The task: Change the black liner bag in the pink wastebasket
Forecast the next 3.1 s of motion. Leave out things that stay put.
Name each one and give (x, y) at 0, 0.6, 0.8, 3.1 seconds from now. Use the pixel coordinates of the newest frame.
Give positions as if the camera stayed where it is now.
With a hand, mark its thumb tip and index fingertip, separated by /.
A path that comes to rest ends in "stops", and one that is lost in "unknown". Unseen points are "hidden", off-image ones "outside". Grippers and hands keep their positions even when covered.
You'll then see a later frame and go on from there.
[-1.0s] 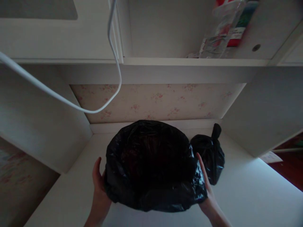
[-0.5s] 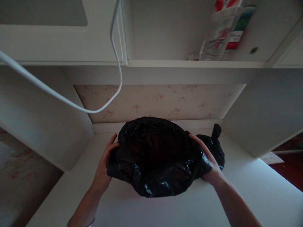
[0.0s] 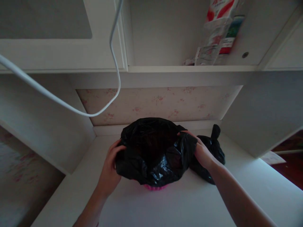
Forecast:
empty black trash bag: (155, 153) (153, 149) (145, 151) hidden
pink plastic wastebasket: (156, 184) (156, 184) (156, 184) (168, 172)
left hand: (125, 157)/(126, 149) (115, 162)/(121, 157) (104, 157)/(110, 153) unknown
right hand: (184, 141)/(178, 134) (195, 148)/(192, 137) (187, 161)/(194, 145) (212, 184)/(203, 178)

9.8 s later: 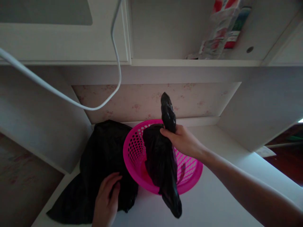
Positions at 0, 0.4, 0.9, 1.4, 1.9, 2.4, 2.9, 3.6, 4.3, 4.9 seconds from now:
black trash bag with rubbish: (162, 158) (165, 166) (165, 163) (166, 162) (174, 155) (169, 151) (178, 148) (175, 153) (174, 168) (168, 168)
left hand: (116, 183)/(121, 178) (157, 156)/(159, 147) (152, 148)/(157, 149) (153, 152)/(156, 145) (137, 139)/(137, 139) (129, 135)/(128, 135) (149, 152)/(152, 139) (133, 144)/(135, 140) (122, 212)/(119, 219) unknown
right hand: (160, 130)/(164, 138) (155, 146)/(155, 147) (169, 151)/(160, 142) (169, 150)/(162, 144) (184, 133)/(180, 133) (190, 127)/(186, 128) (199, 142)/(193, 142) (230, 143)/(225, 142) (221, 177)/(219, 182) (199, 154)/(193, 154)

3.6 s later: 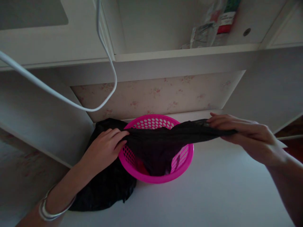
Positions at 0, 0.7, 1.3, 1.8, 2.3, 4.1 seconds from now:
black trash bag with rubbish: (160, 146) (162, 161) (158, 163) (158, 161) (159, 158) (157, 150)
left hand: (126, 139)/(129, 135) (113, 200)/(111, 206) unknown
right hand: (220, 134)/(214, 134) (214, 169)/(212, 174) (194, 147)/(189, 147) (192, 130)/(189, 127) (173, 118)/(171, 117) (189, 129)/(184, 126)

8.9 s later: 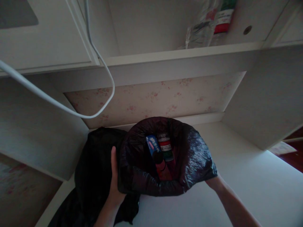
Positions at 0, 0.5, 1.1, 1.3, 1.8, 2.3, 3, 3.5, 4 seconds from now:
black trash bag with rubbish: (163, 156) (165, 150) (161, 153) (160, 153) (156, 148) (156, 146) (158, 143) (153, 142) (160, 143)
left hand: (130, 166)/(110, 150) (137, 155)/(122, 127) (130, 148)/(125, 126) (133, 156)/(128, 131) (118, 144)/(119, 128) (116, 130)/(115, 126) (116, 124)/(120, 125) (128, 123)/(126, 117) (99, 121)/(95, 119)
right hand: (195, 160)/(189, 153) (194, 141)/(185, 129) (200, 139)/(183, 136) (199, 155)/(182, 147) (191, 144)/(192, 117) (190, 119)/(189, 114) (205, 112)/(206, 106) (180, 117)/(180, 113) unknown

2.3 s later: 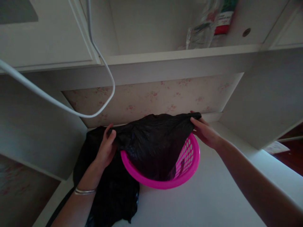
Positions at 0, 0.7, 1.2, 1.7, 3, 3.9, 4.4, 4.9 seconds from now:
black trash bag with rubbish: (155, 145) (158, 143) (153, 141) (159, 142) (158, 151) (170, 112) (166, 135) (161, 164)
pink plastic wastebasket: (160, 159) (160, 159) (160, 159) (160, 159) (160, 158) (164, 160) (154, 146) (154, 131)
left hand: (116, 129)/(115, 125) (116, 123)/(120, 124) (127, 123)/(126, 117) (99, 121)/(95, 118) (132, 138)/(130, 131) (131, 136)/(132, 135) (131, 131)/(133, 129) (132, 121)/(132, 122)
right hand: (189, 118)/(188, 113) (204, 112)/(205, 106) (180, 117)/(180, 113) unknown

